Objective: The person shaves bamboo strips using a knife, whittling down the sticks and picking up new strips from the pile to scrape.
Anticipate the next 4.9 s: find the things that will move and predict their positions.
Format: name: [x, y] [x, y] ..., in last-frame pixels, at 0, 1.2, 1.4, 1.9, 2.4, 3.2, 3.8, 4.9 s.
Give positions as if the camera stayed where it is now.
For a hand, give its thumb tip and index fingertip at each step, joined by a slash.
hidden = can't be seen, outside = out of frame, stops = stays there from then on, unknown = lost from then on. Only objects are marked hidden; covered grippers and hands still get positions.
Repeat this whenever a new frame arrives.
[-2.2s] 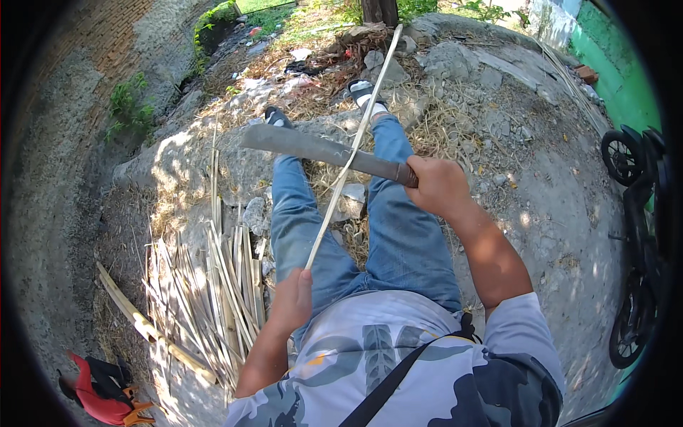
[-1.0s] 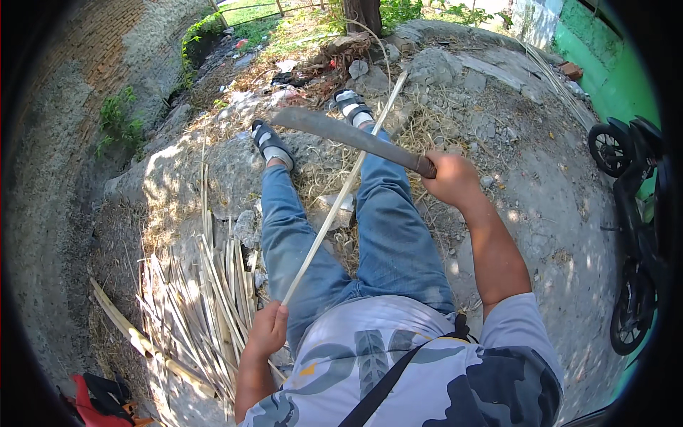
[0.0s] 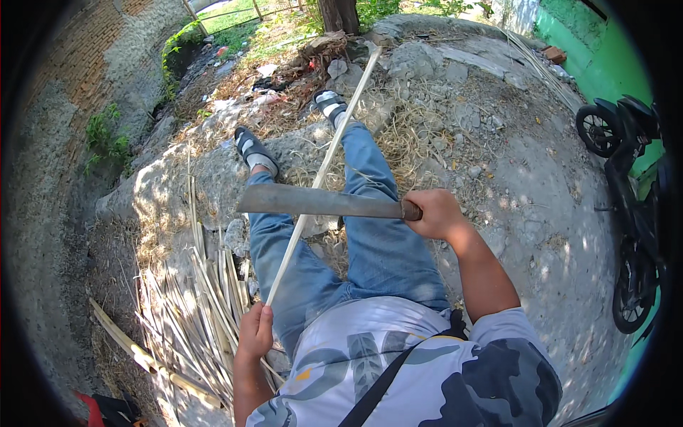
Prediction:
machete with wooden handle: [336, 203] [316, 212] [314, 211] [316, 199] [316, 197] [304, 196] [313, 198] [302, 263]
pale flat bamboo strip: [319, 179] [346, 183] [345, 186] [339, 181] [334, 183] [328, 182] [323, 188] [340, 190]
left hand: [268, 307]/[270, 318] [285, 303]/[280, 305] [283, 302]/[279, 304] [278, 304]/[277, 310] [279, 305]/[278, 309] [282, 309]/[284, 319] [272, 310]/[274, 318] [284, 311]/[284, 321]
right hand: [408, 216]/[410, 205] [388, 221]/[393, 211] [391, 219]/[396, 210] [393, 208]/[398, 198] [384, 219]/[388, 208] [379, 219]/[384, 210] [391, 206]/[394, 196] [370, 239]/[371, 229]

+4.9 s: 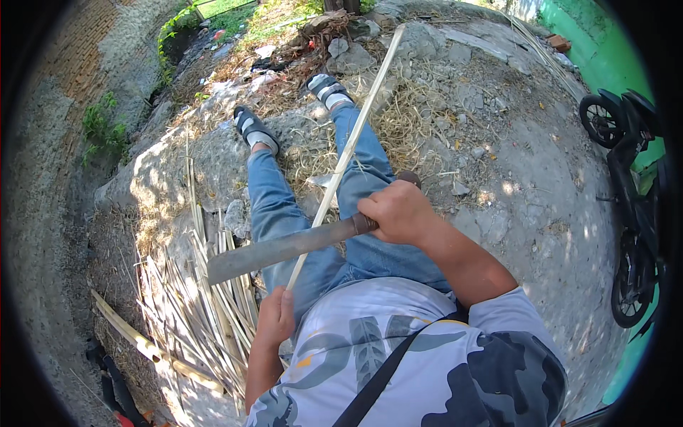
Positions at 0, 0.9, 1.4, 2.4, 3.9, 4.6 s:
machete with wooden handle: [304, 241] [297, 163] [299, 183] [299, 191] [319, 171] [328, 156]
pale flat bamboo strip: [341, 167] [322, 155] [323, 169] [328, 177] [320, 198] [320, 195]
left hand: [286, 292]/[286, 303] [281, 296]/[275, 297] [282, 284]/[278, 291] [290, 291]/[288, 298] [270, 306]/[265, 315] [272, 307]/[268, 316]
right hand: [374, 216]/[375, 205] [382, 183]/[384, 172] [380, 205]/[382, 195] [375, 203]/[379, 192] [396, 181]/[401, 171] [400, 173]/[404, 164]

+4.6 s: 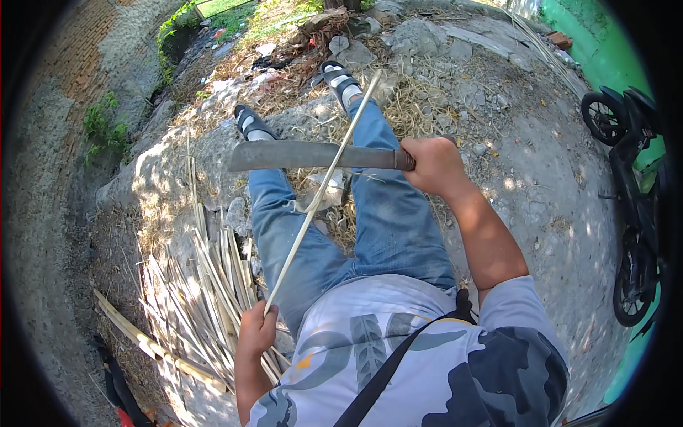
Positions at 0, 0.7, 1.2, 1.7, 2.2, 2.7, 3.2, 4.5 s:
machete with wooden handle: [329, 155] [314, 197] [345, 134] [320, 196] [386, 108] [394, 105] [381, 135] [369, 151]
pale flat bamboo strip: [320, 193] [331, 186] [318, 202] [325, 191] [336, 208] [341, 207] [331, 218] [341, 211]
left hand: [273, 305]/[269, 315] [282, 293]/[276, 302] [268, 305]/[263, 316] [275, 292]/[269, 305] [274, 306]/[268, 318] [280, 303]/[273, 313] [271, 313]/[264, 321] [287, 310]/[274, 315]
right hand: [400, 172]/[404, 163] [387, 198]/[391, 187] [411, 165]/[419, 158] [395, 196]/[400, 185] [444, 161]/[448, 152] [431, 175]/[438, 167] [442, 171]/[445, 162] [433, 197]/[438, 184]

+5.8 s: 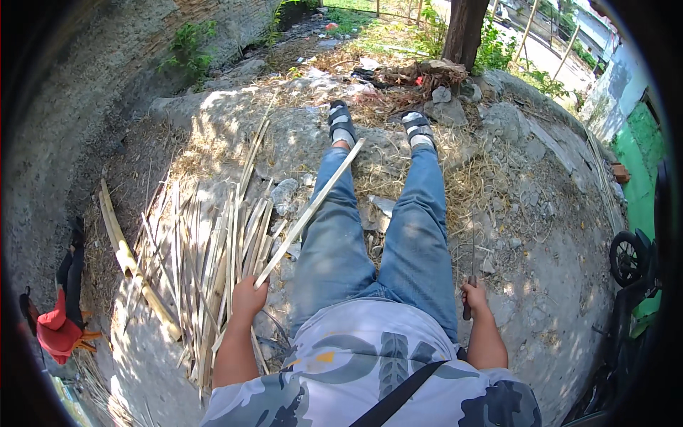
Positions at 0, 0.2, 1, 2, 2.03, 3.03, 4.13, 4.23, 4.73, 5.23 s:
pale flat bamboo strip: [309, 212] [288, 217] [178, 236] hidden hidden hidden hidden hidden hidden hidden
left hand: [267, 281]/[258, 284] [265, 290]/[256, 297] [200, 290]/[185, 287] [262, 301]/[241, 296] [261, 302]/[240, 296] [256, 312]/[238, 303] [259, 317]/[249, 310] [264, 316]/[254, 311] [263, 315]/[260, 313] [253, 312]/[240, 315]
right hand: [462, 286]/[464, 288] [459, 298]/[459, 300] [448, 303]/[451, 305] [469, 326]/[475, 325] [467, 327]/[474, 326] [460, 331]/[467, 329] [463, 332]/[469, 329] [466, 331]/[472, 328] [471, 331]/[476, 327] [462, 345]/[468, 339]

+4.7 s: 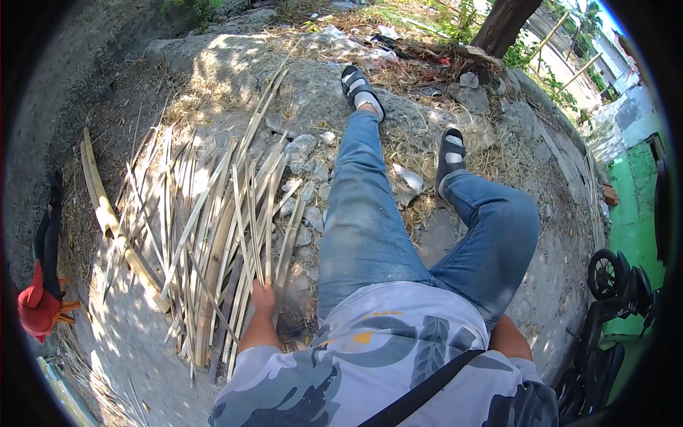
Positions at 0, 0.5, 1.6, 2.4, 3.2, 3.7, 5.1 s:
machete with wooden handle: hidden hidden hidden [496, 280] [416, 86] [415, 93] [372, 149]
thin yellowish bamboo strip: [268, 228] [255, 222] [239, 185] [242, 184] [431, 70] [433, 98] [416, 105]
left hand: [265, 285]/[260, 283] [259, 284]/[243, 286] [247, 262]/[238, 263] [248, 258]/[245, 258] [382, 140]/[376, 157] [385, 156]/[374, 170] [364, 174]/[356, 189]
right hand: [473, 312]/[476, 309] [461, 324]/[465, 319] [449, 326]/[456, 321] [485, 303]/[488, 305] [457, 150]/[462, 141] [451, 148]/[456, 139] [431, 160]/[434, 150]

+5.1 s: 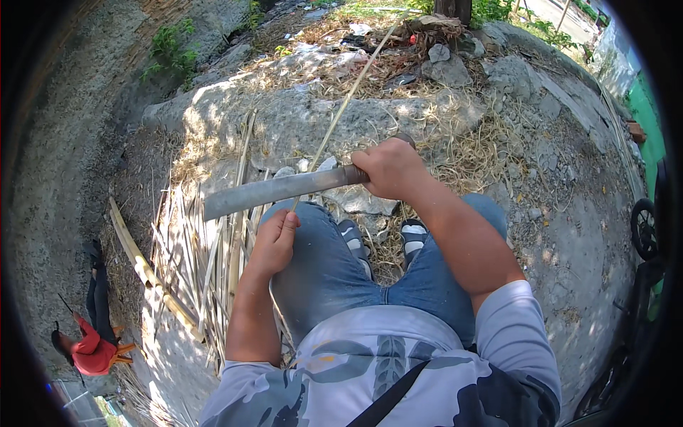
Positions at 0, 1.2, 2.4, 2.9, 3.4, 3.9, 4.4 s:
machete with wooden handle: [296, 186] [310, 175] [329, 157] [330, 124] [329, 123] [312, 199] [323, 139]
thin yellowish bamboo strip: [334, 121] [328, 141] [315, 184] [319, 170] [317, 167] [318, 169] [311, 156]
left hand: [291, 212]/[295, 226] [281, 250]/[288, 265] [272, 286]/[275, 299] [272, 284]/[272, 299] [273, 282]/[273, 295] [269, 282]/[271, 299] [264, 279]/[270, 297]
right hand: [367, 174]/[367, 162] [383, 169]/[383, 159] [401, 166]/[399, 158] [400, 153]/[399, 143] [394, 157]/[395, 147] [380, 180]/[375, 170] [396, 162]/[395, 151]

